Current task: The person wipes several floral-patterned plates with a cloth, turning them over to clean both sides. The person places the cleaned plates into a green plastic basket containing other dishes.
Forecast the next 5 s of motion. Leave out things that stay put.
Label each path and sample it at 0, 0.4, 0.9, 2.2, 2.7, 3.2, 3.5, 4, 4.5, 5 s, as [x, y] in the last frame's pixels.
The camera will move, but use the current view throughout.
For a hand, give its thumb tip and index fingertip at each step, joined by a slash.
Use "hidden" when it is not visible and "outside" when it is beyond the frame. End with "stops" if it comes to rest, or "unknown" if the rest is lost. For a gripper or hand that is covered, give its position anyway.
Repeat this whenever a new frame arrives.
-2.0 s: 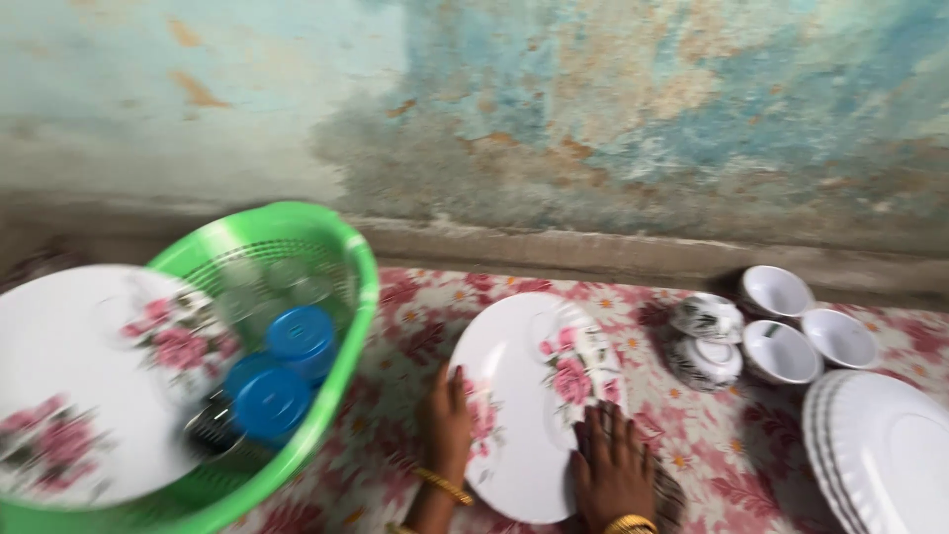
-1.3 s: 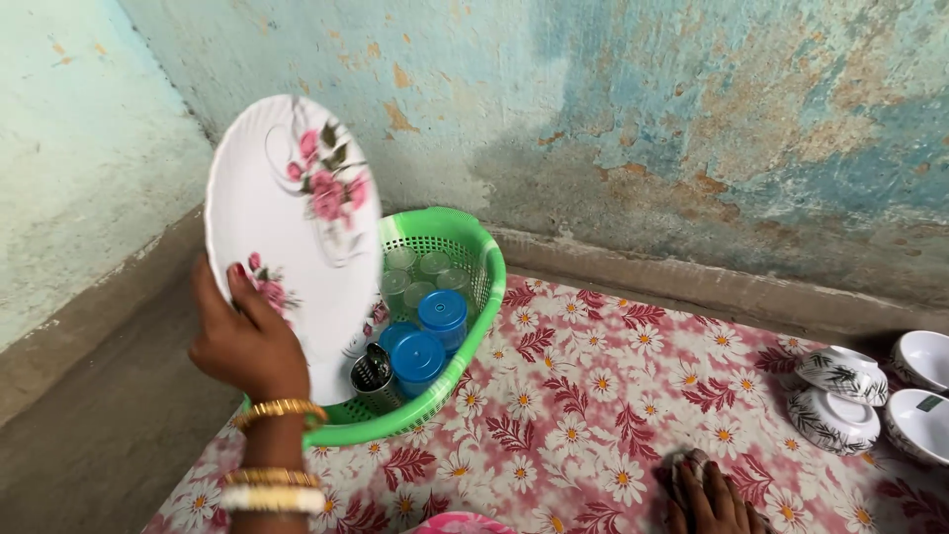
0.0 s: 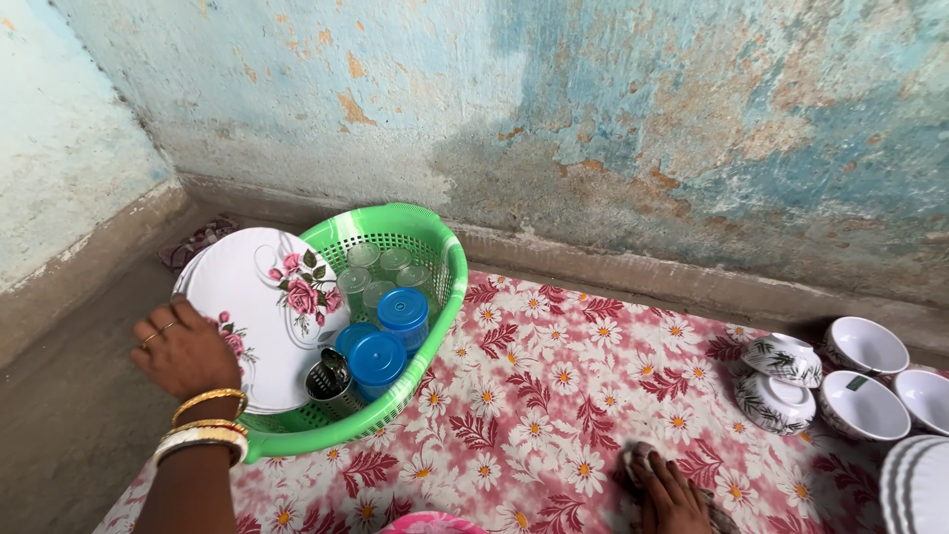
white plate with pink roses: [931, 495] [931, 495] [931, 495] [931, 495] [931, 495] [931, 495] outside outside [711, 427] [611, 406]
dark checked cloth: [641, 463] [706, 456] [930, 409] outside outside outside outside outside [839, 449] [640, 371]
left hand: [208, 321]/[182, 315] [335, 303]/[309, 282] [609, 383]/[595, 322] [584, 432]/[565, 385] [761, 519]/[761, 477] outside/[919, 531] outside/[905, 508] [923, 445]/[867, 424] [544, 382]/[555, 363] [535, 369]/[532, 361]
right hand: [646, 489]/[642, 455] [723, 432]/[707, 425] outside outside outside outside outside outside [889, 408]/[859, 385] [613, 389]/[641, 351]

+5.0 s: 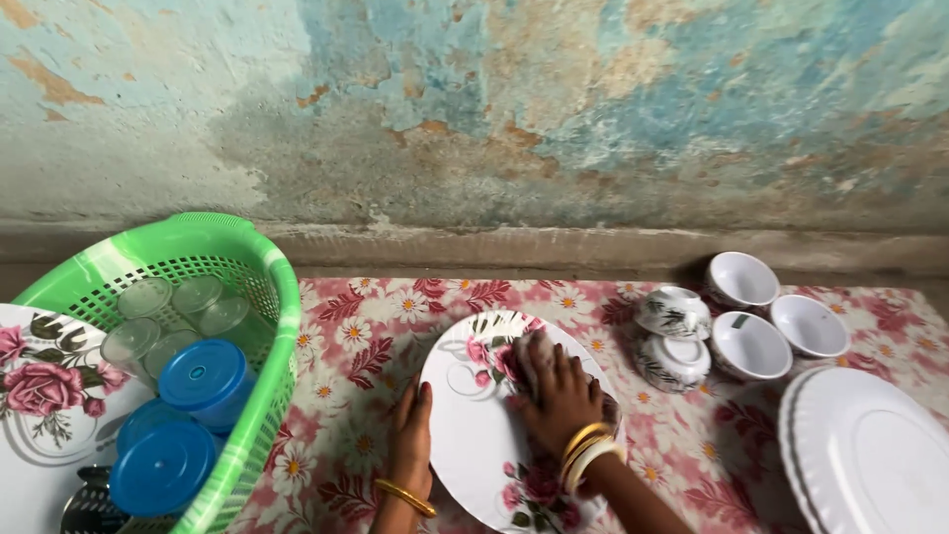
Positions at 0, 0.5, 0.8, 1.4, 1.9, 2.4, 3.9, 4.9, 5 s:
white plate with pink roses: [516, 421] [506, 417] [495, 417] [504, 425] [523, 424] stops
dark checked cloth: [543, 363] [495, 347] [574, 364] [484, 476] [506, 439] [523, 358] [576, 415] [577, 382] [590, 405]
left hand: [424, 387]/[422, 374] [405, 391]/[409, 395] [405, 384]/[404, 380] [394, 386]/[408, 379] [421, 383]/[427, 397] [421, 398]/[420, 411] [425, 390]/[425, 407] stops
right hand: [516, 392]/[540, 339] [454, 372]/[461, 328] [529, 365]/[549, 325] [423, 515]/[419, 453] [461, 471]/[469, 413] [478, 362]/[496, 318] [513, 417]/[546, 371] [513, 383]/[541, 339] [523, 411]/[553, 361]

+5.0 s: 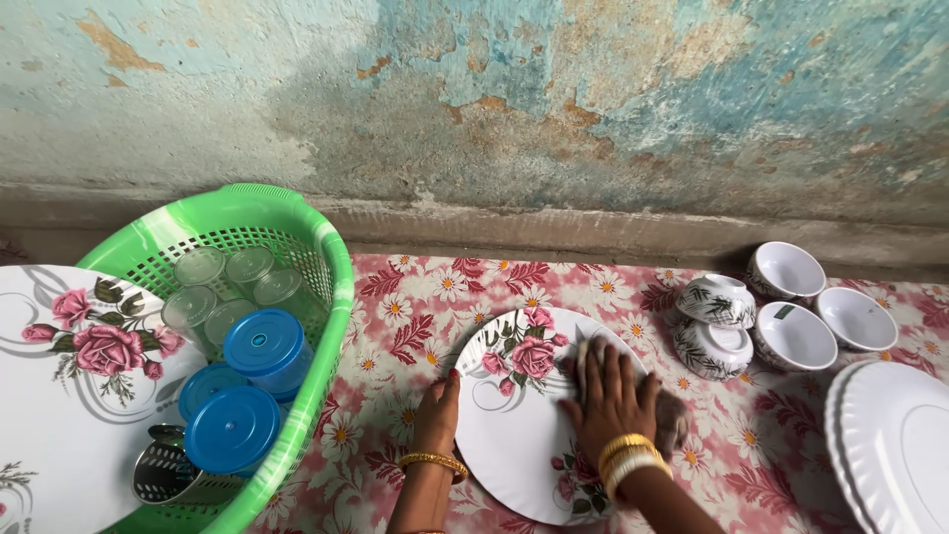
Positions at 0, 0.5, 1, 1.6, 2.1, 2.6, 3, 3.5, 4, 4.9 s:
white plate with pink roses: [555, 415] [553, 415] [555, 415] [558, 415] [556, 414] [552, 415] [555, 405] [567, 374] [558, 355] [562, 422]
dark checked cloth: [630, 393] [536, 417] [553, 365] [570, 461] [538, 368] [595, 407] [584, 495] [587, 430] [715, 425] [714, 404]
left hand: [454, 370]/[454, 384] [454, 371]/[451, 380] [449, 368]/[450, 382] [444, 364]/[445, 375] [440, 366]/[439, 373] [437, 364]/[446, 380] [430, 360]/[443, 379] [438, 376]/[443, 359] [404, 410]/[446, 399] [491, 469]/[481, 437]
right hand: [561, 396]/[592, 348] [468, 445]/[468, 391] [487, 370]/[501, 325] [526, 513]/[494, 470] [482, 381]/[479, 334] [527, 409]/[552, 355] outside/[511, 456] [596, 452]/[580, 422] [731, 338]/[709, 319] [698, 373]/[714, 328]

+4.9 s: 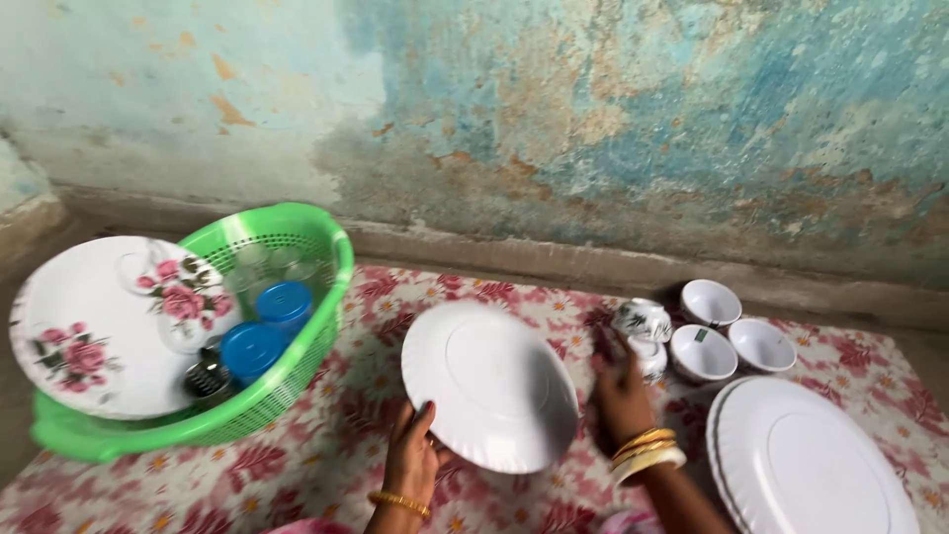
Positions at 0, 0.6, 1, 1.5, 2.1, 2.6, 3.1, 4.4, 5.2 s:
white plate with pink roses: [489, 386] [516, 398] [528, 390] [531, 384] [533, 385] [531, 385] [551, 385] [584, 392] [536, 421]
dark checked cloth: [608, 389] [564, 370] [505, 368] [527, 373] [532, 382] [558, 382] [595, 392] [643, 355] [624, 373]
left hand: [430, 406]/[431, 390] [463, 404]/[463, 395] [469, 400]/[451, 373] [481, 394]/[459, 372] [481, 399]/[460, 375] [485, 400]/[467, 378] [510, 409]/[487, 376] [530, 435]/[517, 379] [518, 430]/[496, 407]
right hand: [595, 362]/[617, 334] [545, 373]/[553, 342] [487, 406]/[495, 354] [509, 403]/[512, 361] [503, 410]/[511, 369] [540, 399]/[553, 354] [581, 381]/[602, 348] [654, 319]/[660, 311] [560, 353]/[573, 360]

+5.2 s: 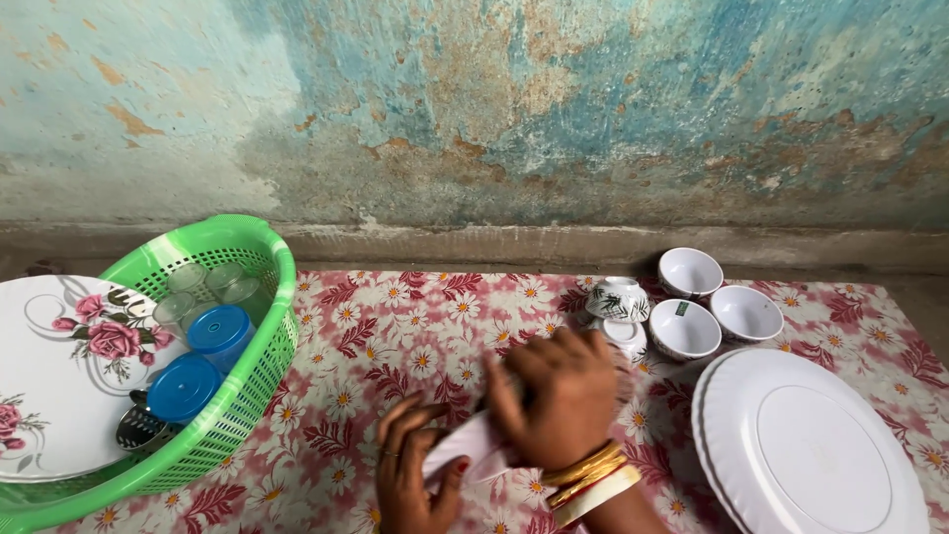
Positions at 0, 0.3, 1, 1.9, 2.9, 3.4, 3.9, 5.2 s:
white plate with pink roses: [482, 441] [506, 419] [515, 407] [499, 404] [503, 421] [496, 401] [479, 436] [502, 409]
dark checked cloth: [571, 378] [562, 365] [617, 390] [591, 387] [552, 367] [582, 432] [517, 396] [637, 371]
left hand: [465, 452]/[445, 425] [438, 426]/[437, 434] [434, 427]/[417, 412] [442, 425]/[405, 408] [468, 431]/[439, 425] [400, 415]/[391, 405] [455, 441]/[436, 425] [383, 404]/[413, 403]
right hand: [497, 363]/[516, 368] [553, 326]/[563, 324] [656, 324]/[625, 360] [621, 333]/[603, 355] [549, 325]/[556, 319] [612, 369]/[586, 387] [502, 362]/[515, 356] [682, 325]/[644, 344]

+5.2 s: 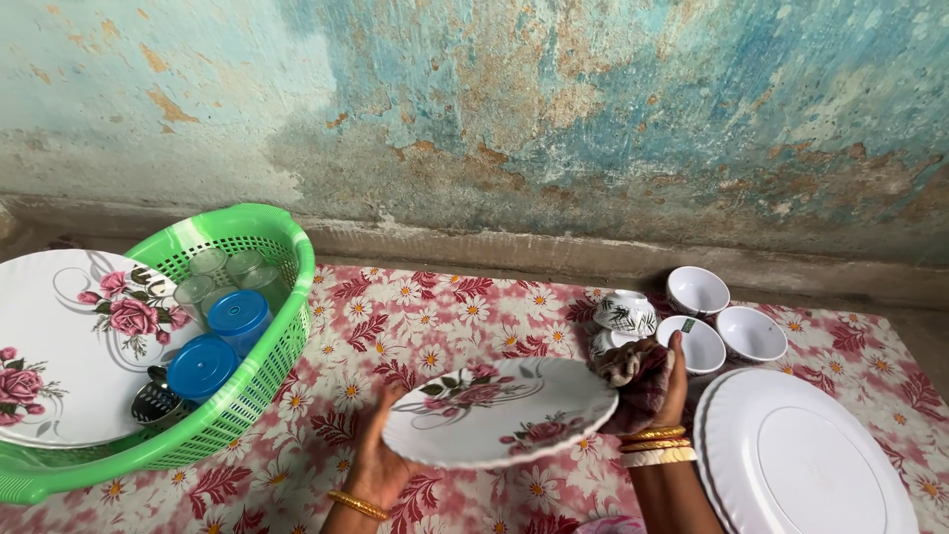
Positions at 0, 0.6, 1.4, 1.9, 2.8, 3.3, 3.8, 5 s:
white plate with pink roses: [500, 411] [482, 426] [489, 426] [483, 433] [475, 449] [475, 449] [475, 449] [486, 450]
dark checked cloth: [635, 380] [504, 427] [497, 433] [525, 437] [558, 431] [547, 432] [551, 431] [457, 446]
green plastic basket: [166, 350] [166, 350] [166, 350] [166, 350] [157, 343] [197, 352] [214, 356] [214, 356]
left hand: [385, 399]/[413, 400] [399, 403]/[400, 388] [421, 402]/[412, 377] [413, 404]/[400, 375] [253, 373]/[235, 357] [310, 380]/[293, 367] [343, 393]/[314, 352] [400, 412]/[396, 416]
right hand: [680, 338]/[643, 354] [521, 377]/[522, 376] [490, 424]/[510, 372] [515, 422]/[541, 383] [520, 436]/[532, 396] [512, 438]/[524, 396] [512, 437]/[524, 393] [405, 455]/[418, 394]

